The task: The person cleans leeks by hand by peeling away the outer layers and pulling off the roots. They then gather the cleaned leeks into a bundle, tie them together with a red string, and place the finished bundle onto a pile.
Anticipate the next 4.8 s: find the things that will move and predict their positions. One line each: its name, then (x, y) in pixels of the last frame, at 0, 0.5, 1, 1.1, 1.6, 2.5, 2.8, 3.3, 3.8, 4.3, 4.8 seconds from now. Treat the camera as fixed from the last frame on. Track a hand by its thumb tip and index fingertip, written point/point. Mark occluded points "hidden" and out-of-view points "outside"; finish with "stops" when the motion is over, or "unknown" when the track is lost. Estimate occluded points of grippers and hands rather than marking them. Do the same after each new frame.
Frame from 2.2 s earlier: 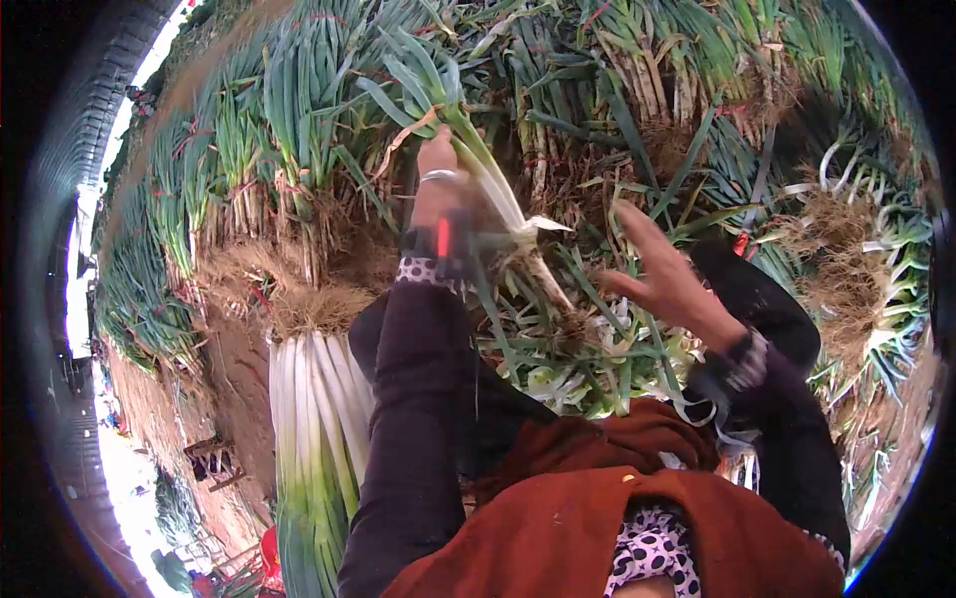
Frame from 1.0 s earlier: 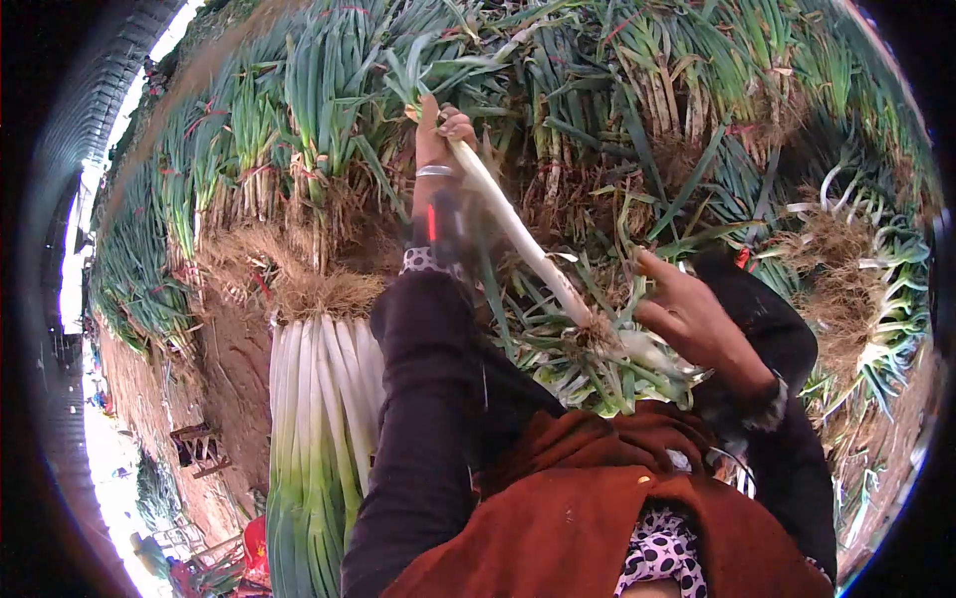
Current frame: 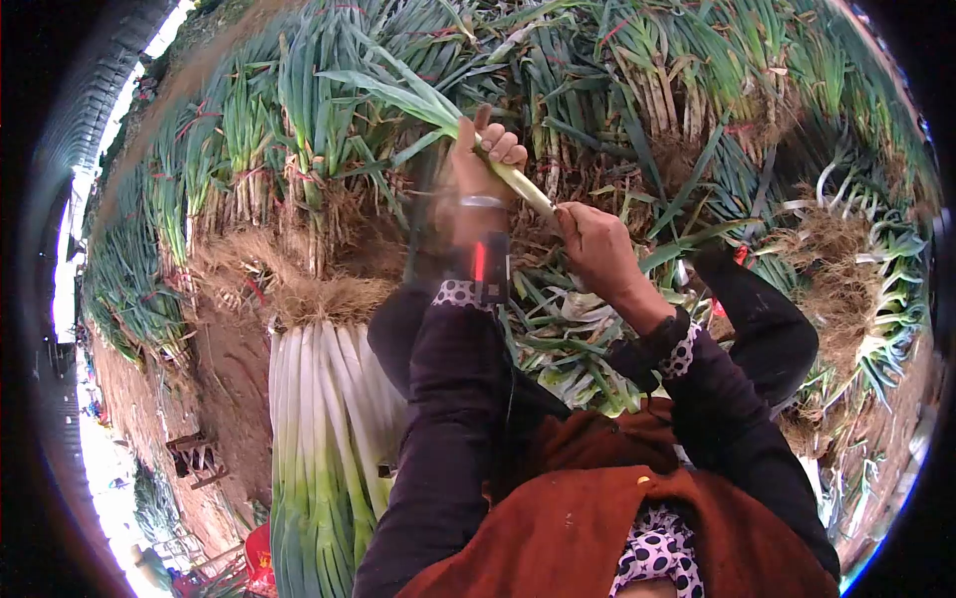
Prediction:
leek with long white stalk: (515, 179) (523, 186) (524, 214) (527, 220) (540, 224) (537, 231) (536, 238) (543, 234) (549, 234) (552, 247) (526, 235)
left hand: (459, 115)/(486, 107) (475, 132)/(505, 118) (464, 156)/(508, 134) (467, 161)/(510, 137) (484, 161)/(521, 138) (481, 160)/(516, 140) (480, 164)/(498, 172) (483, 164)/(504, 178) (523, 176)/(519, 182) (526, 188)/(515, 191) (478, 183)/(494, 191)
right hand: (563, 212)/(565, 218) (568, 236)/(576, 226) (573, 242)/(581, 238) (574, 246)/(579, 244) (560, 246)/(563, 239) (608, 237)/(604, 242) (638, 306)/(642, 298) (608, 323)/(619, 312) (611, 330)/(619, 322) (600, 332)/(601, 320) (662, 368)/(651, 364)

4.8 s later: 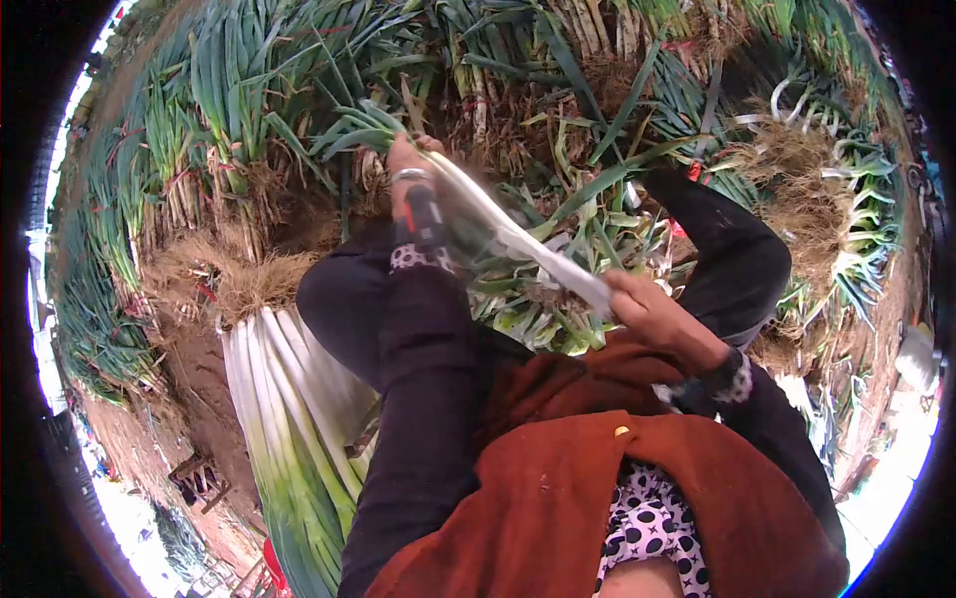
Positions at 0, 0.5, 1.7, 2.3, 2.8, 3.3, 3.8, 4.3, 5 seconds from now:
leek with long white stalk: (453, 176) (450, 162) (454, 188) (776, 95) (855, 141) hidden hidden hidden hidden
left hand: (393, 131)/(411, 136) (387, 121)/(405, 126) (419, 144)/(425, 152) (795, 42)/(770, 16) (627, 86)/(620, 82) (466, 130)/(469, 128) (502, 133)/(509, 134) (705, 110)/(706, 119) (674, 363)/(666, 342)
right hand: (616, 298)/(603, 295) (593, 272)/(573, 286) (759, 353)/(755, 353) (729, 255)/(729, 239) (831, 144)/(835, 141) (602, 106)/(601, 102) (786, 80)/(796, 81) (808, 161)/(803, 153) (769, 175)/(761, 159)

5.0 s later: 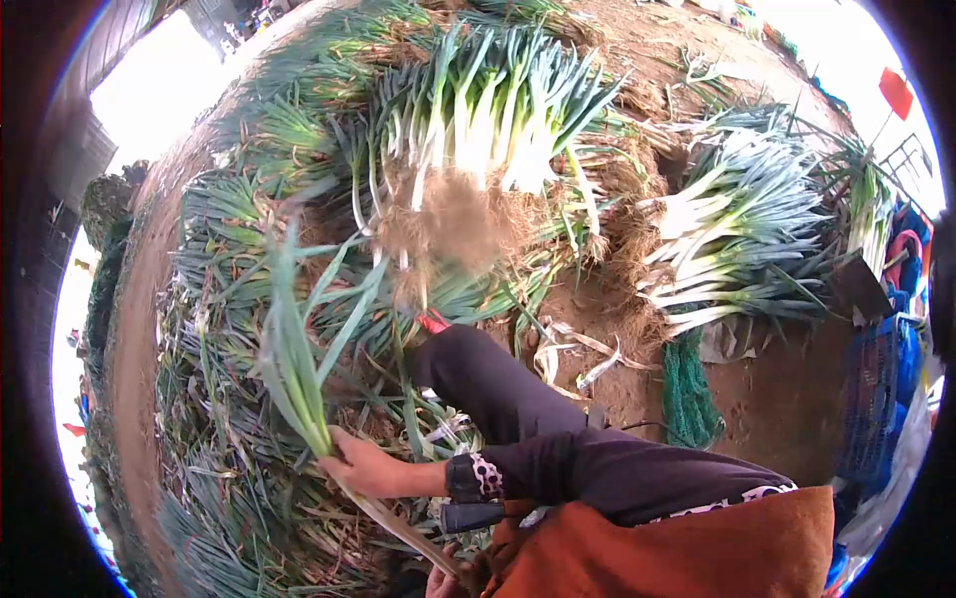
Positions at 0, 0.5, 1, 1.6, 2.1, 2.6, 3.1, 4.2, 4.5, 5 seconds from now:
thin unpeeled leek: (326, 451) (737, 18) hidden hidden hidden hidden hidden hidden hidden hidden
leek bundle tied with red string: (293, 471) (293, 471) (293, 471) (293, 471) (293, 471) (291, 474) (272, 492) (281, 533) (267, 477) (307, 454)
left hand: (454, 560)/(455, 540) (453, 498)/(460, 478) (432, 496)/(437, 487) (377, 549)/(379, 540) (370, 550)/(373, 542) (376, 547)/(379, 539) (339, 567)/(340, 560) (275, 564)/(278, 548) (254, 495)/(261, 493) (334, 448)/(334, 446)
right hand: (325, 456)/(325, 436) outside (517, 260)/(515, 263) (363, 462)/(369, 459) (348, 493)/(348, 476) (327, 482)/(318, 468) (307, 507)/(314, 492) (316, 567)/(299, 554) (317, 491)/(309, 479) (363, 442)/(364, 421)

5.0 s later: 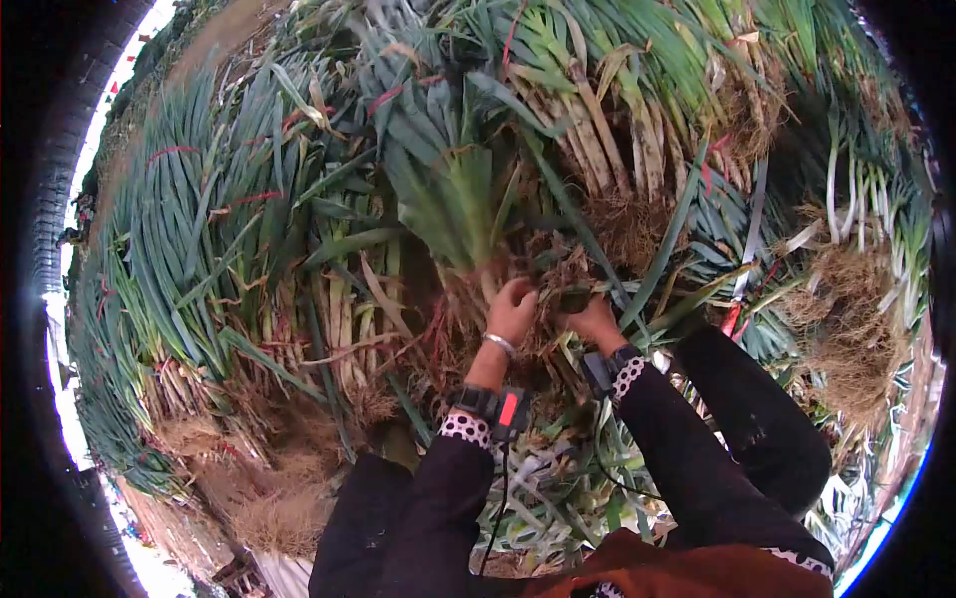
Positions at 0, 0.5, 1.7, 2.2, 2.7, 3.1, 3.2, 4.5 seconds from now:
loose bunch of unpeeled leeks: (605, 132) (605, 132) (606, 145) (593, 225) stops
thick leek with broad leaves: (595, 117) (595, 117) (592, 130) (577, 168) (542, 369) (562, 444) (565, 462) (436, 556)
left hand: (532, 292)/(525, 279) (514, 360)/(513, 355) (594, 228)/(584, 228) (552, 296)/(555, 291) (561, 437)/(569, 437) (581, 535)/(585, 516) (579, 547)/(588, 534) (332, 486)/(363, 476)
right hand: (554, 316)/(573, 289) (620, 213)/(648, 178) (639, 255)/(662, 231) (602, 246)/(606, 240) (592, 421)/(588, 424) (568, 397)/(551, 402) (575, 402)/(552, 406) outside

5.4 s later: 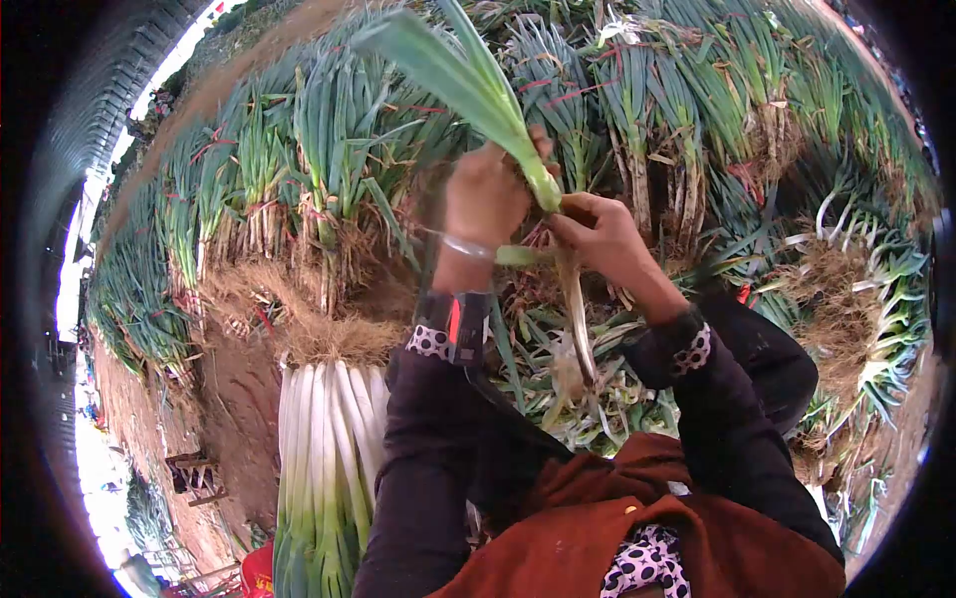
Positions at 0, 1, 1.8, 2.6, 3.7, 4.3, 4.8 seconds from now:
thick leek with broad leaves: (557, 221) (562, 242) (493, 196) (517, 222) (523, 230) (528, 242) (505, 218)
left hand: (495, 147)/(526, 126) (552, 180)/(544, 164) (443, 137)/(444, 125) (446, 142)/(473, 125) (455, 138)/(494, 123) (471, 146)/(500, 133) (459, 143)/(478, 150)
right hand: (555, 221)/(557, 212) (569, 232)/(579, 222) (626, 329)/(638, 305) (581, 232)/(557, 250) (626, 213)/(631, 204) (556, 271)/(546, 279) (591, 342)/(566, 354)

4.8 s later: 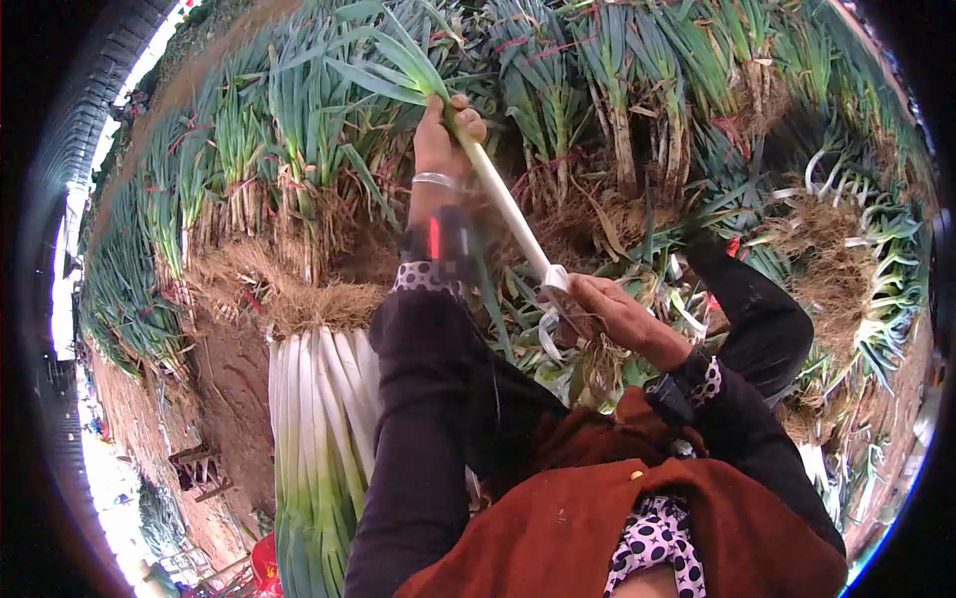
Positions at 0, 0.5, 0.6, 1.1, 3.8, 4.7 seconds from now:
thick leek with broad leaves: (481, 164) (516, 183) (525, 190) (494, 196) hidden hidden
leek with dirty outer skin: (620, 132) (620, 132) (620, 132) (620, 132) (620, 132) (627, 157)
left hand: (431, 93)/(450, 98) (474, 120)/(493, 130) (486, 129)/(503, 139) (446, 124)/(464, 133) (581, 186)/(587, 186) (639, 224)/(634, 223)
right hand: (576, 283)/(551, 299) (699, 375)/(692, 402) (708, 384)/(699, 412) (782, 387)/(765, 398) (712, 152)/(715, 158) (642, 194)/(644, 197)

